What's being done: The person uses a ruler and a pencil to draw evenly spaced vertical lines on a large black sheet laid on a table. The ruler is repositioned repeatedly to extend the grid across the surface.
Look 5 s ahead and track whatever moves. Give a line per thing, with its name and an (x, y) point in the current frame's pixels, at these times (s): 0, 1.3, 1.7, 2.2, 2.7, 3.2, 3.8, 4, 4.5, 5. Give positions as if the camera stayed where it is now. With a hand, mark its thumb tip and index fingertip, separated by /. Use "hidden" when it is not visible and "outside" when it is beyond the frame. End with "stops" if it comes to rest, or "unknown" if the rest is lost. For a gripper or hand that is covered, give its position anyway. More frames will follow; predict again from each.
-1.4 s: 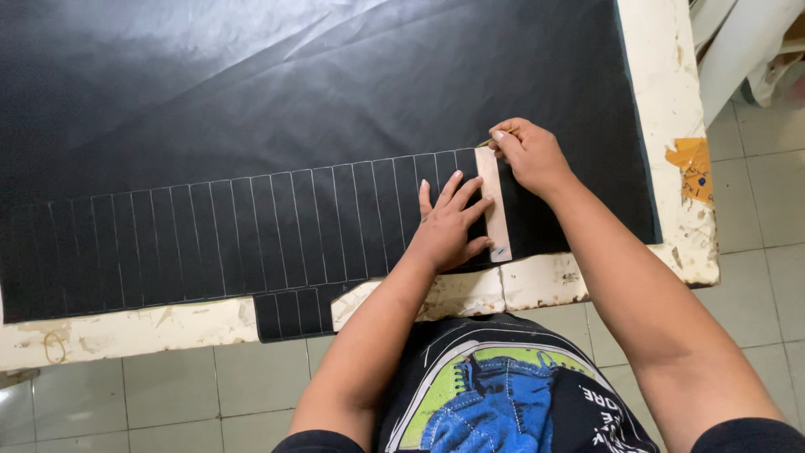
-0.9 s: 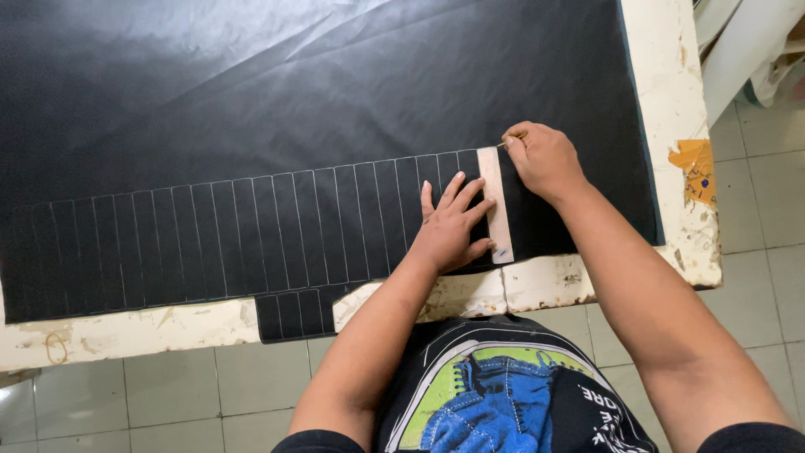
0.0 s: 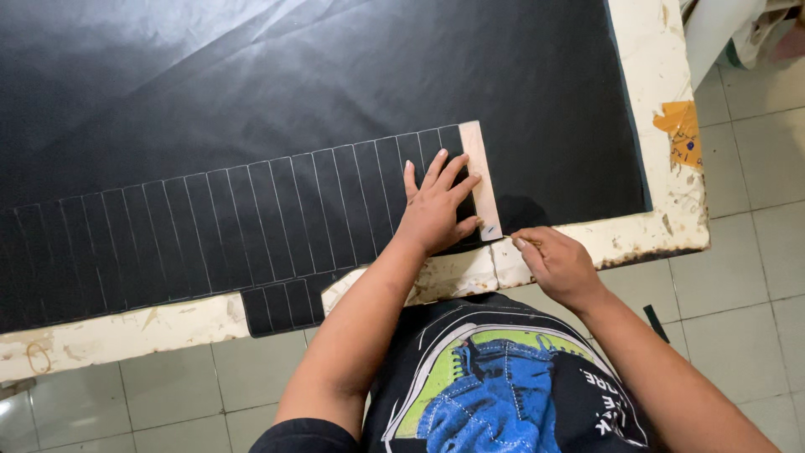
pale flat ruler strip: (481, 180) (506, 178) (507, 175) (509, 175) (505, 173) (553, 186) (550, 187) (539, 189) (534, 187) (527, 189)
thin gold pencil: (517, 237) (535, 208) (533, 207) (535, 208) (551, 190) (567, 172) (562, 178) (561, 180) (557, 185) (550, 185)
left hand: (478, 225)/(477, 179) (504, 220)/(499, 167) (497, 206)/(499, 163) (504, 218)/(502, 164) (487, 204)/(487, 153) (437, 224)/(428, 186) (306, 230)/(313, 217) (324, 236)/(332, 222) (339, 232)/(343, 223) (385, 228)/(383, 215)
right hand: (519, 244)/(517, 238) (526, 224)/(526, 195) (525, 231)/(523, 192) (524, 232)/(523, 193) (521, 218)/(497, 192) (543, 193)/(564, 166) (544, 187)/(554, 188) (535, 189)/(542, 191) (532, 196)/(542, 190) (525, 196)/(534, 190)

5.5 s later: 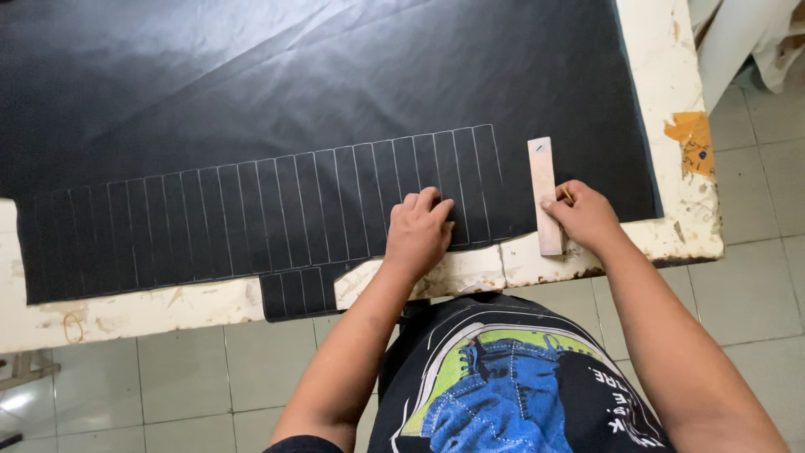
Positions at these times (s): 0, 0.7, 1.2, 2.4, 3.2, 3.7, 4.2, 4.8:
pale flat ruler strip: (545, 196) (506, 177) (506, 181) (513, 182) stops
thin gold pencil: (569, 194) (531, 173) (534, 187) (539, 192) (540, 119) (524, 116) (525, 117) hidden
left hand: (449, 224)/(449, 205) (495, 211)/(496, 164) (500, 213)/(499, 168) (508, 215)/(507, 172) stops
right hand: (543, 202)/(554, 197) (506, 181)/(517, 176) (513, 200)/(515, 175) (520, 211)/(519, 177) (528, 110)/(522, 114) (512, 105)/(506, 111) (514, 113)/(512, 115) (536, 197)/(535, 194)

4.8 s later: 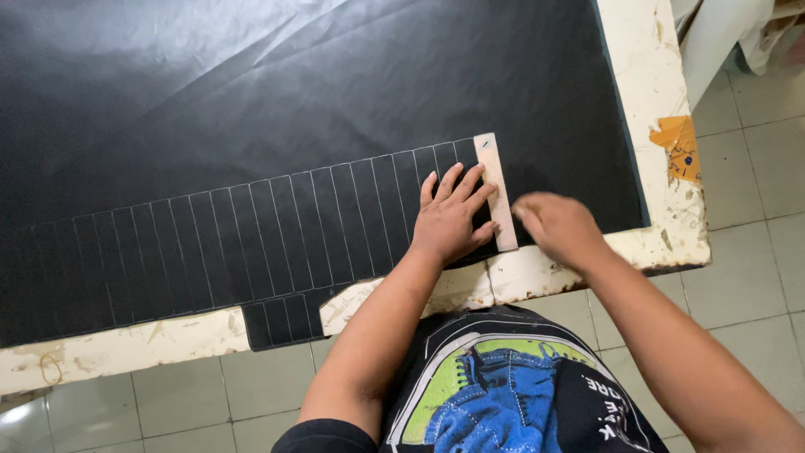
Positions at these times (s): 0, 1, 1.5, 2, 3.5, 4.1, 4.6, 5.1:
pale flat ruler strip: (496, 193) (497, 193) (499, 190) (498, 191) (524, 182) stops
thin gold pencil: hidden (524, 252) (503, 194) (514, 187) hidden (547, 198) stops
left hand: (493, 227)/(492, 185) (479, 212)/(495, 187) (475, 206)/(493, 182) (498, 226)/(505, 205) (517, 216)/(511, 172) stops
right hand: (518, 209)/(517, 204) (515, 255)/(512, 248) (498, 203)/(495, 194) (507, 188)/(505, 185) (665, 335)/(670, 307) (537, 222)/(536, 180) stops

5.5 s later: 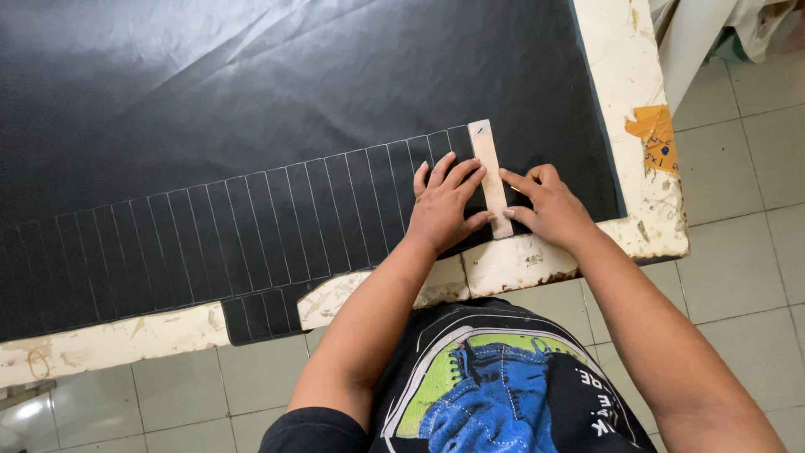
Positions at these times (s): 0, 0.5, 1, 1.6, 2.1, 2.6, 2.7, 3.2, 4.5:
thin gold pencil: (516, 189) (504, 151) (491, 107) (492, 108) (499, 114) (509, 170) (511, 181) (519, 235) (539, 178)
right hand: (507, 214)/(503, 173) (516, 158)/(511, 152) (487, 97)/(483, 103) (483, 106)/(484, 107) (492, 113)/(492, 112) (509, 192)/(509, 189) (508, 187)/(508, 182) (521, 240)/(520, 234) (527, 203)/(532, 171)

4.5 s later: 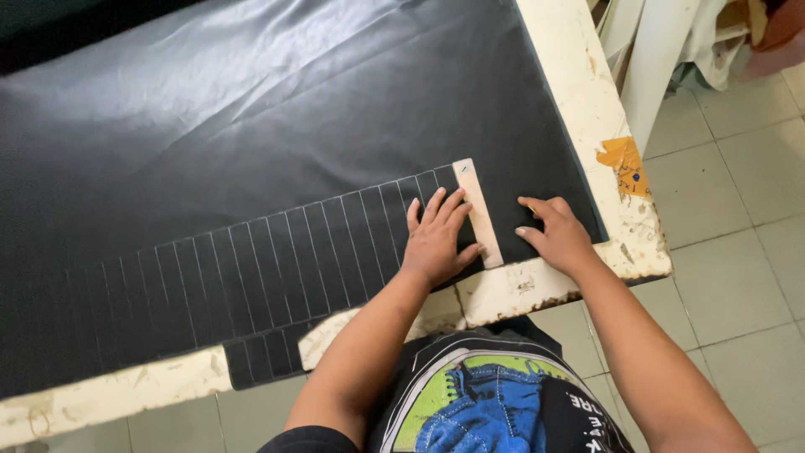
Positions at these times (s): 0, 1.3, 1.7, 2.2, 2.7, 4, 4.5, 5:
pale flat ruler strip: (478, 214) (498, 208) (511, 210) (526, 211) (498, 207) stops
thin gold pencil: (530, 208) hidden hidden (543, 196) (527, 216) (523, 220) (523, 219) (513, 182)
left hand: (480, 250)/(469, 208) (475, 229)/(479, 196) (468, 224)/(470, 192) (482, 231)/(481, 200) (494, 239)/(487, 198) stops
right hand: (520, 232)/(523, 201) (506, 237)/(508, 211) (522, 218)/(505, 205) (517, 212)/(534, 208) (517, 239)/(509, 202) (515, 239)/(504, 203) (514, 240)/(504, 203) (516, 213)/(512, 195)

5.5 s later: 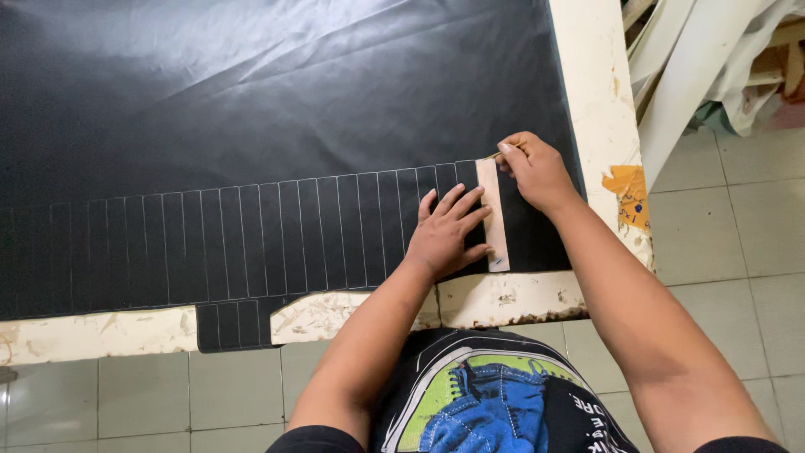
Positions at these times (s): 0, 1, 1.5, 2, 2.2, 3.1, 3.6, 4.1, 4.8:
pale flat ruler strip: (493, 215) (494, 215) (494, 215) (495, 215) (495, 216) (498, 214) (519, 212) stops
thin gold pencil: (509, 148) (504, 157) (514, 213) (524, 271) (523, 272) (536, 252) (543, 242) stops
left hand: (490, 251)/(488, 209) (491, 252)/(489, 209) (492, 253)/(490, 210) (494, 254)/(490, 211) (493, 254)/(491, 211) (491, 255)/(494, 208) (512, 255)/(511, 195) (512, 257)/(512, 198) (513, 258)/(512, 209)
right hand: (504, 142)/(500, 148) (506, 151)/(507, 150) (517, 232)/(518, 229) (528, 277)/(528, 271) (530, 278)/(530, 272) (552, 260)/(551, 259) (531, 265)/(533, 227) stops

